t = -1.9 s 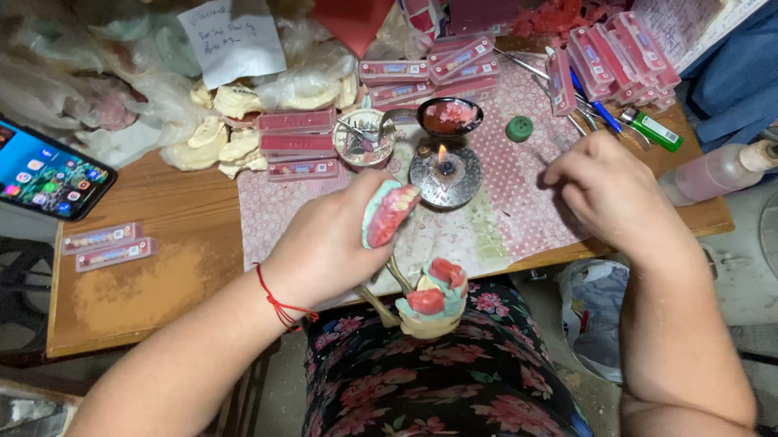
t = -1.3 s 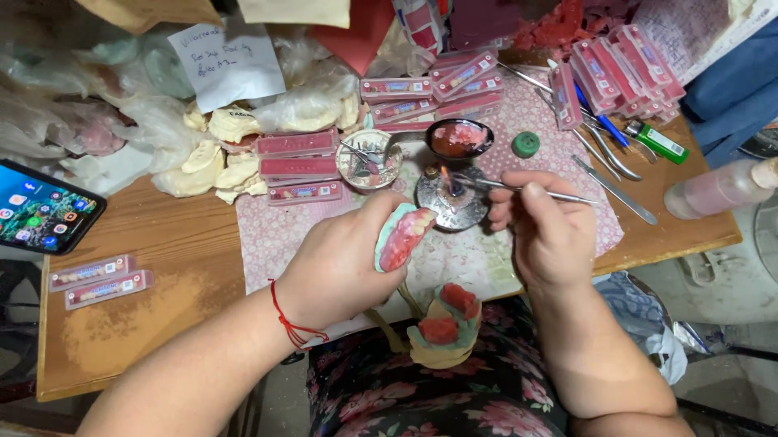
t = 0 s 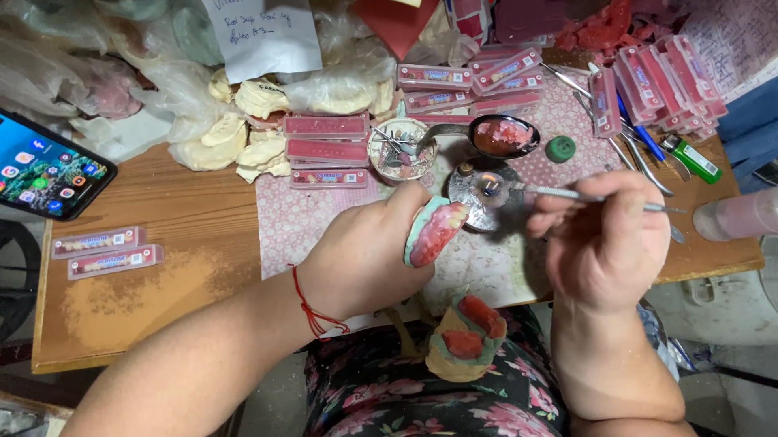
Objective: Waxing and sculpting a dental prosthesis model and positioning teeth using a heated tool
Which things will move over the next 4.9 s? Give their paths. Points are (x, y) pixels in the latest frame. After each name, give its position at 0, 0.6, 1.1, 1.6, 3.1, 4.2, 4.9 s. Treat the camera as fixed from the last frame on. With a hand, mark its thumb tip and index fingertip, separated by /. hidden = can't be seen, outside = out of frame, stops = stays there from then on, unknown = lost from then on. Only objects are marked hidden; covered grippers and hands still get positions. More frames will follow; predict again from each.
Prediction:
metal wax spatula: (590, 198) (564, 250) (621, 169) (604, 177) (578, 252) (592, 177) (573, 253)
left hand: (421, 259)/(422, 211) (428, 254)/(424, 210) (420, 261)/(425, 216) (428, 268)/(444, 216) (427, 268)/(446, 215) (406, 259)/(435, 189) (409, 268)/(441, 194)
right hand: (635, 190)/(590, 186) (588, 262)/(555, 247) (645, 153)/(602, 154) (634, 163)/(590, 164) (613, 257)/(567, 242) (618, 168)/(579, 163) (610, 265)/(566, 249)

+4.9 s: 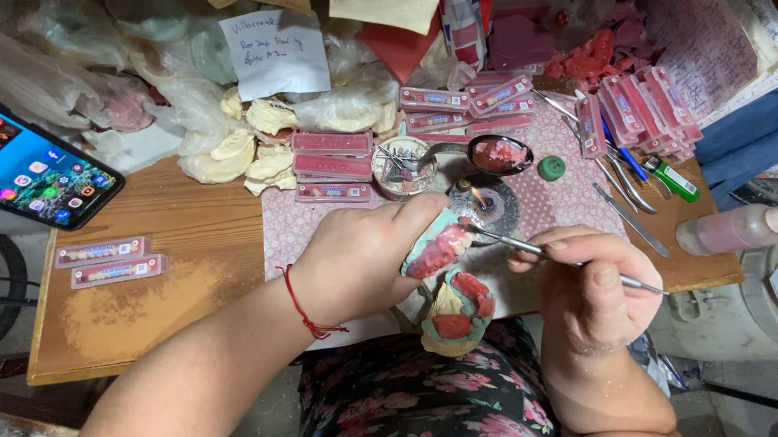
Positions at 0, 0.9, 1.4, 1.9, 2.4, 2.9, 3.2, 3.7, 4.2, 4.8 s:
dental articulator with wax denture casts: (442, 273) (438, 272) (438, 270) (435, 271) (435, 270) (426, 273) (430, 279) stops
metal wax spatula: (562, 257) (524, 278) (535, 257) (537, 267) (581, 267) (574, 192) (590, 214) (547, 278) (553, 276) (532, 312)
left hand: (406, 276)/(438, 204) (423, 250)/(419, 204) (411, 258)/(410, 205) (414, 256)/(416, 206) (391, 262)/(410, 207) (375, 267)/(412, 204) (391, 271)/(425, 219) (394, 270)/(425, 222) (387, 270)/(423, 223) (414, 263)/(422, 224)
right hand: (595, 267)/(555, 255) (546, 295)/(510, 271) (557, 269)/(523, 246) (556, 284)/(519, 260) (595, 276)/(559, 255) (589, 181)/(560, 178) (608, 204)/(574, 199) (567, 288)/(533, 273) (587, 284)/(546, 268) (544, 316)/(514, 309)

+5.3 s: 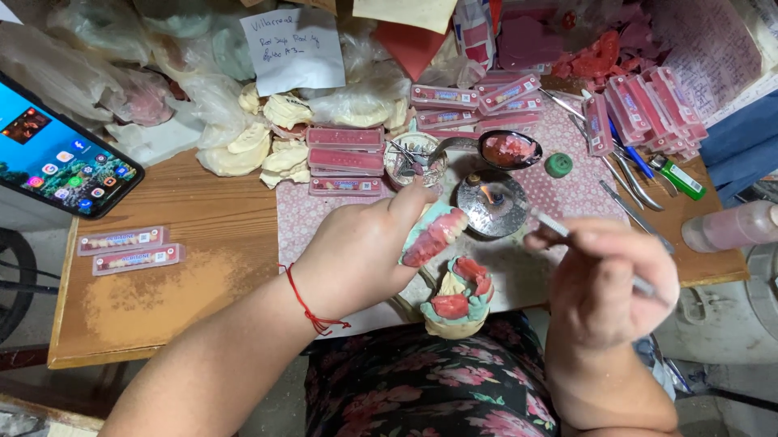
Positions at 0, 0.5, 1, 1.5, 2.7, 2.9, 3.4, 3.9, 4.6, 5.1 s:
metal wax spatula: (596, 255) (594, 199) (593, 206) (613, 204) (517, 267) (517, 257) (528, 246) (604, 189) (586, 232) (512, 250)
left hand: (397, 262)/(426, 201) (417, 249)/(409, 210) (406, 254)/(410, 211) (415, 252)/(411, 216) (409, 254)/(416, 203) (409, 255)/(410, 213) (408, 256)/(415, 205) (408, 255)/(408, 211) (414, 254)/(421, 197) (425, 251)/(448, 208)
right hand: (614, 266)/(584, 243) (608, 191)/(588, 188) (601, 200)/(589, 197) (599, 235)/(611, 191) (535, 280)/(507, 265) (531, 274)/(507, 253) (546, 257)/(519, 238) (607, 186)/(601, 179) (578, 289)/(570, 259) (460, 330)/(506, 287)

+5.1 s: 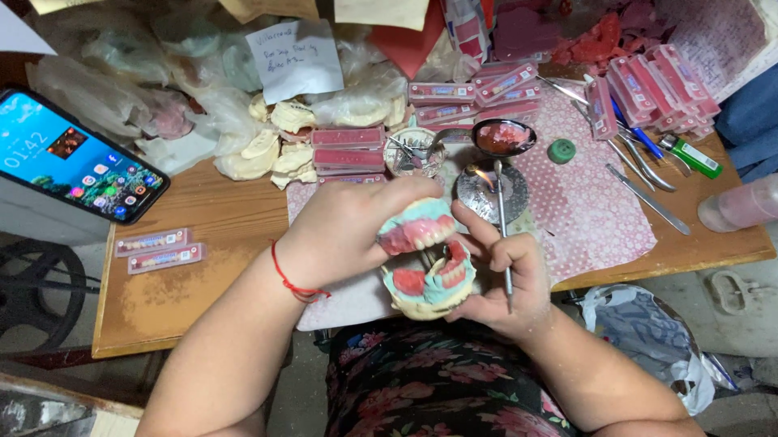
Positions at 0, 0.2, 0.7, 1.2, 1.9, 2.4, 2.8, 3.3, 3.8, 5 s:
dental articulator with wax denture casts: (423, 255) (429, 260) (431, 266) (432, 263) (431, 264) (431, 265) (414, 264) (406, 256) (405, 255) (384, 211)
metal wax spatula: (503, 233) (499, 233) (505, 243) (502, 245) (500, 244) (499, 243) (487, 243) (492, 239) (487, 240) (480, 236)
left hand: (418, 238)/(437, 195) (416, 239)/(448, 205) (430, 219)/(460, 207) (427, 218)/(451, 208) (428, 217)/(449, 209) (430, 218)/(447, 209) (392, 242)/(431, 203) (401, 248)/(424, 189) (397, 246)/(424, 188) (364, 197)/(380, 138)
right hand: (456, 313)/(499, 269) (450, 312)/(496, 266) (445, 310)/(499, 280) (449, 307)/(495, 279) (449, 304)/(495, 280) (450, 306)/(493, 280) (448, 291)/(485, 278) (448, 279)/(487, 277) (445, 278)/(482, 277) (427, 290)/(461, 261)

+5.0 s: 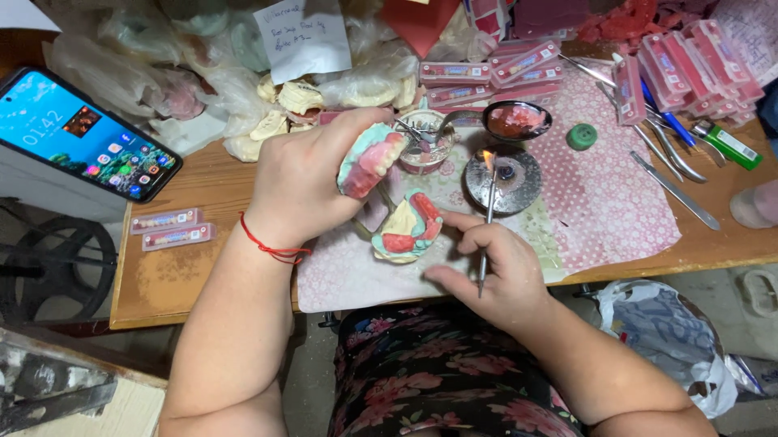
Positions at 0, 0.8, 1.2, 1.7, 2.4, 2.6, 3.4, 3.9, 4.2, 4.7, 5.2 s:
dental articulator with wax denture casts: (387, 194) (387, 193) (386, 192) (390, 202) (402, 204) (399, 206) (407, 192) stops
metal wax spatula: (487, 223) (571, 203) (574, 203) (581, 208) stops
clear plastic case of denture teeth: (176, 237) (176, 237) (176, 237) (176, 237) (176, 237) (176, 237) (176, 237) (177, 239) (219, 263) (222, 262) (213, 266)
left hand: (367, 180)/(383, 117) (369, 171)/(387, 131) (388, 170)/(388, 130) (378, 188)/(399, 151) (385, 196)/(407, 151) (368, 196)/(405, 152) (228, 422)/(226, 406) (156, 303)/(132, 281) (215, 278)/(197, 257) (227, 278)/(198, 252) (233, 268)/(219, 248)
right hand: (429, 276)/(465, 248) (582, 209)/(577, 205) (591, 205)/(592, 202) (443, 338)/(430, 299) (703, 315)/(721, 342) (666, 318)/(671, 308) (325, 435)/(265, 412) (224, 248)/(215, 232) (255, 257)/(231, 242) (240, 237)/(249, 234) (236, 282)/(207, 250)

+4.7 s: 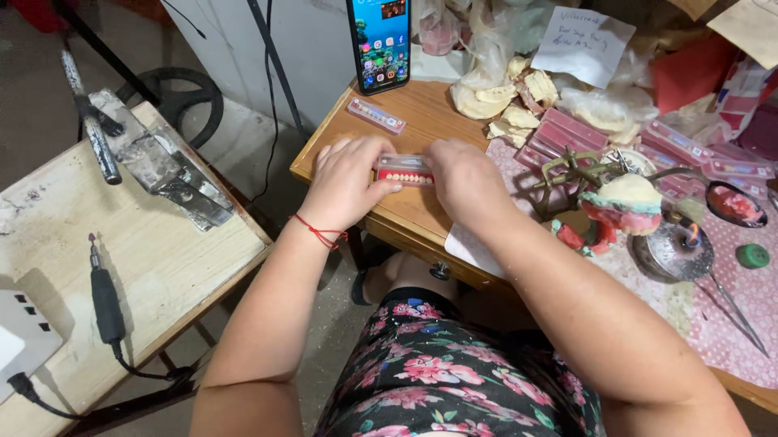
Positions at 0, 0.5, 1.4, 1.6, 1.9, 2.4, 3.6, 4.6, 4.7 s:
clear plastic case of denture teeth: (405, 172) (400, 171) (459, 137) (459, 137) (459, 137) (459, 137) (444, 161) stops
clear plastic case of denture teeth: (376, 115) (376, 115) (393, 186) (395, 185) (404, 184) (406, 189) (373, 151) (380, 153) (380, 154)
left hand: (399, 187)/(393, 154) (403, 182)/(403, 161) (403, 198)/(406, 176) (401, 198)/(403, 176) (415, 202)/(413, 164) (416, 201)/(410, 180) (386, 168)/(382, 143) (388, 170)/(377, 154) (388, 170)/(377, 155)
right hand: (426, 162)/(430, 164) (407, 194)/(404, 156) (419, 190)/(418, 183) (419, 186)/(425, 192) (435, 169)/(429, 168) (434, 171)/(434, 175) (437, 175)/(442, 169) (455, 173)/(452, 172) (454, 175)/(451, 176)

